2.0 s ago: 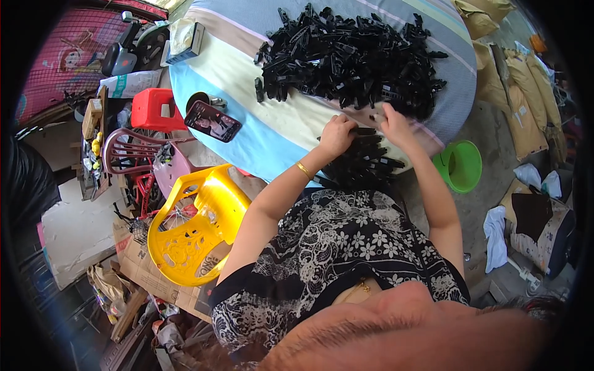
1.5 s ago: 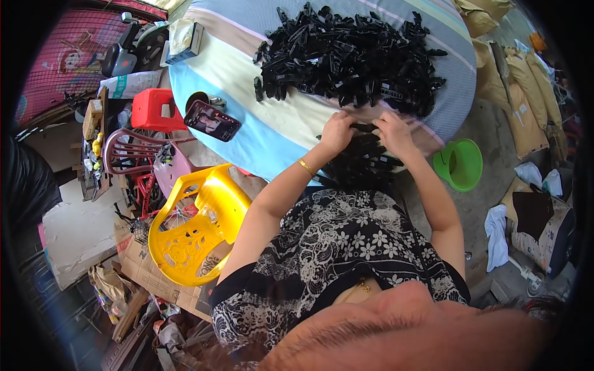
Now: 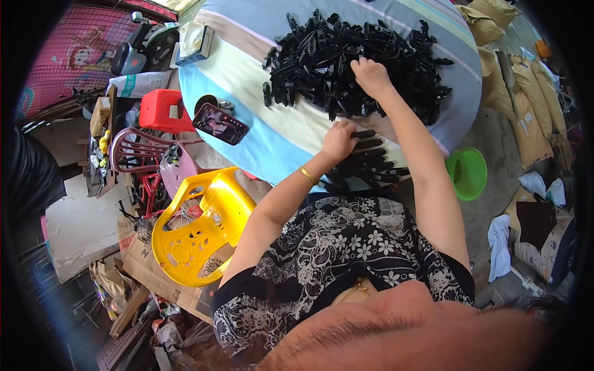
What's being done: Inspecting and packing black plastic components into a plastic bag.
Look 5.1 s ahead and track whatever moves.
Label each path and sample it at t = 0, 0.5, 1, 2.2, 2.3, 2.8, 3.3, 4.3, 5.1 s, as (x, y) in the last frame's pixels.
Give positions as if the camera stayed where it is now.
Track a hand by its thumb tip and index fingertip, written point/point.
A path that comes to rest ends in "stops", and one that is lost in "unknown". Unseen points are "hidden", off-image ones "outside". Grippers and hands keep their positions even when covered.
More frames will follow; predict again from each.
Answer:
black plastic clip: hidden hidden hidden (322, 117) (318, 118) (338, 125) (375, 131) (365, 122) (367, 142)
left hand: (353, 141)/(351, 134) (356, 140)/(354, 133) (353, 139)/(354, 133) (321, 122)/(318, 114) (318, 122)/(315, 116) (344, 130)/(340, 120) (364, 137)/(374, 125) (357, 129)/(358, 118) (353, 145)/(360, 135)
right hand: (358, 70)/(357, 68) (377, 130)/(370, 123) (378, 138)/(374, 131) (366, 129)/(359, 117) (370, 131)/(364, 119) (370, 140)/(366, 131) (397, 138)/(394, 128) (376, 127)/(371, 117) (390, 141)/(389, 133)

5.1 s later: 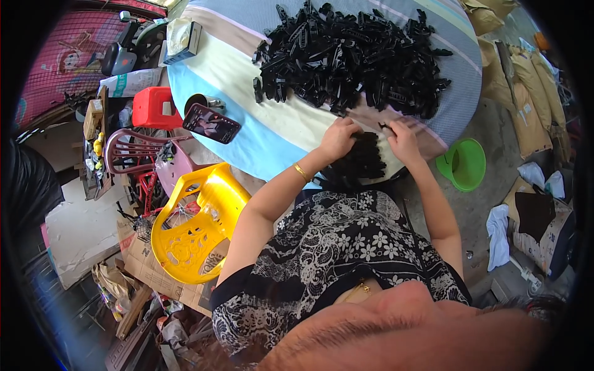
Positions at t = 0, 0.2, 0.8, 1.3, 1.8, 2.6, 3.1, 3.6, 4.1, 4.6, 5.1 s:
black plastic clip: hidden (369, 121) (377, 129) (371, 128) (374, 136) hidden hidden hidden hidden hidden hidden
black plastic clip: hidden hidden hidden hidden hidden (370, 120) (377, 129) (371, 136) (374, 142) stops
black plastic clip: hidden hidden hidden hidden hidden hidden hidden hidden hidden (374, 112) (377, 126)
left hand: (351, 138)/(358, 128) (364, 134)/(367, 116) (361, 132)/(365, 123) (361, 131)/(364, 123) (367, 107)/(366, 97) (366, 127)/(365, 111) (360, 132)/(367, 124) (359, 137)/(361, 132) (372, 105)/(363, 83) (361, 123)/(367, 112) (361, 133)/(366, 121)
right hand: (389, 134)/(387, 126) (386, 127)/(386, 120) (392, 136)/(389, 128) (380, 133)/(379, 130) (395, 66)/(399, 54) (384, 145)/(383, 137) (390, 138)/(386, 129) (379, 140)/(378, 137) (397, 73)/(396, 67) (395, 75)/(398, 69) (399, 93)/(395, 77)

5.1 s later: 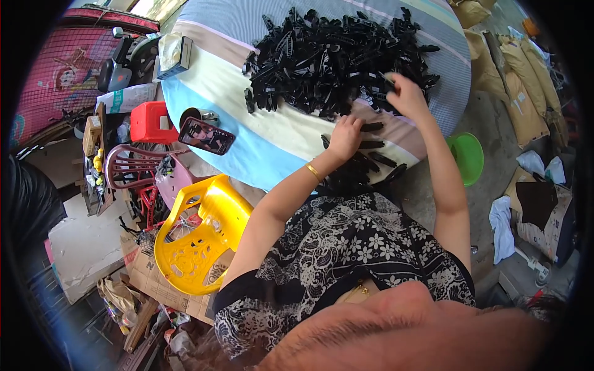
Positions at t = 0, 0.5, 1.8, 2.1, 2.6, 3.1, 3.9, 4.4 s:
left hand: (356, 135)/(361, 123) (360, 135)/(364, 128) (360, 199)/(365, 180) (337, 193)/(338, 173) (378, 167)/(383, 155) (348, 134)/(357, 113) (340, 139)/(336, 140) (356, 155)/(357, 141)
right hand: (391, 93)/(386, 77) (387, 138)/(386, 128) (364, 187)/(366, 186) (405, 145)/(404, 139) (408, 69)/(413, 64) (366, 86)/(375, 77) (398, 112)/(404, 100) (395, 134)/(393, 118)

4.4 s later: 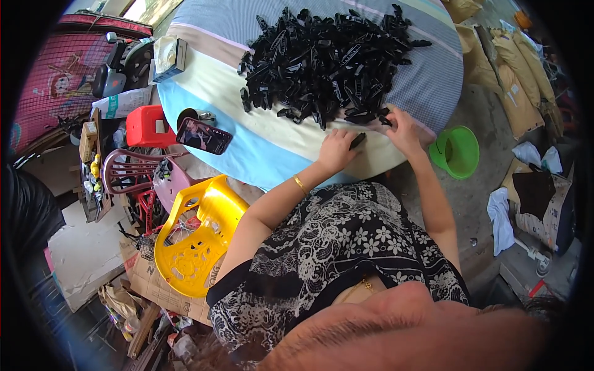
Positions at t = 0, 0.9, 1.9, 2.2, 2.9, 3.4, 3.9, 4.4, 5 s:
black plastic clip: (357, 140) (360, 147) (361, 157) stops
black plastic clip: hidden hidden hidden (370, 119) (373, 133) (373, 148) stops
black plastic clip: hidden hidden hidden hidden hidden hidden (359, 121) (369, 136) (365, 136)
left hand: (353, 150)/(353, 137) (348, 143)/(359, 133) (353, 124)/(359, 113) (353, 126)/(359, 119) (354, 140)/(354, 136) (348, 117)/(350, 107) (356, 136)/(351, 131) (355, 138)/(359, 130) (352, 139)/(354, 135)
right hand: (391, 128)/(388, 112) (376, 157)/(375, 149) (388, 122)/(384, 111) (394, 128)/(396, 125) (382, 145)/(379, 139) (377, 118)/(372, 107) (373, 143)/(377, 133) (381, 142)/(379, 136) (372, 134)/(373, 133)

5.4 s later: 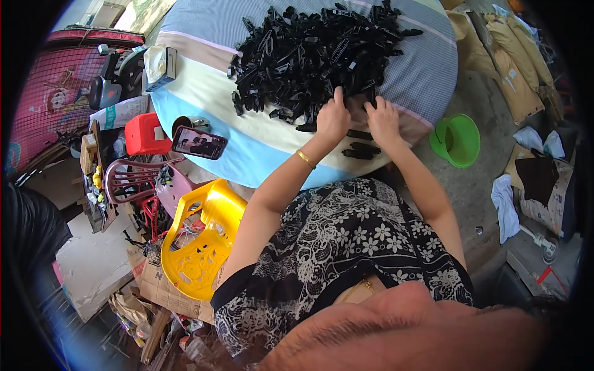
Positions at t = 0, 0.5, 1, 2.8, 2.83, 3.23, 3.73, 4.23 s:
black plastic clip: hidden (366, 123) (360, 123) (360, 134) stops
black plastic clip: hidden hidden hidden (359, 112) (359, 112) (361, 125) stops
left hand: (346, 113)/(338, 90) (351, 127)/(353, 122) (348, 132)/(348, 125) (349, 117)/(350, 110) (349, 118)/(350, 111) (349, 128)/(349, 122) (348, 130)/(347, 127) (349, 132)/(348, 130)
right hand: (370, 113)/(368, 107) (373, 125)/(370, 117) (374, 132)/(370, 127) (366, 113)/(367, 102) (365, 115)/(366, 105) (379, 131)/(375, 124) stops

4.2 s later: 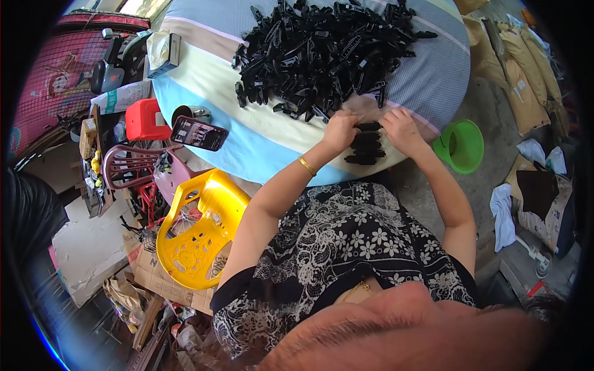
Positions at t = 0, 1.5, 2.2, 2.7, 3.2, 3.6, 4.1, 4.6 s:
black plastic clip: (368, 126) (366, 139) hidden hidden hidden hidden hidden hidden
black plastic clip: hidden (365, 117) (368, 125) (371, 138) hidden hidden hidden hidden
black plastic clip: hidden hidden hidden (408, 57) (393, 121) (397, 122) (380, 115) (375, 114)
left hand: (354, 130)/(353, 128) (368, 121)/(365, 104) (359, 127)/(360, 121) (378, 106)/(376, 99) (359, 124)/(364, 118) (363, 121)/(358, 109) (366, 120)/(370, 110) (364, 117)/(368, 111)
right hand: (384, 130)/(382, 125) (392, 127)/(385, 115) (379, 130)/(380, 127) (410, 63)/(409, 53) (396, 128)/(395, 117) (401, 130)/(398, 121) (395, 122)/(391, 115) (386, 118)/(382, 114)

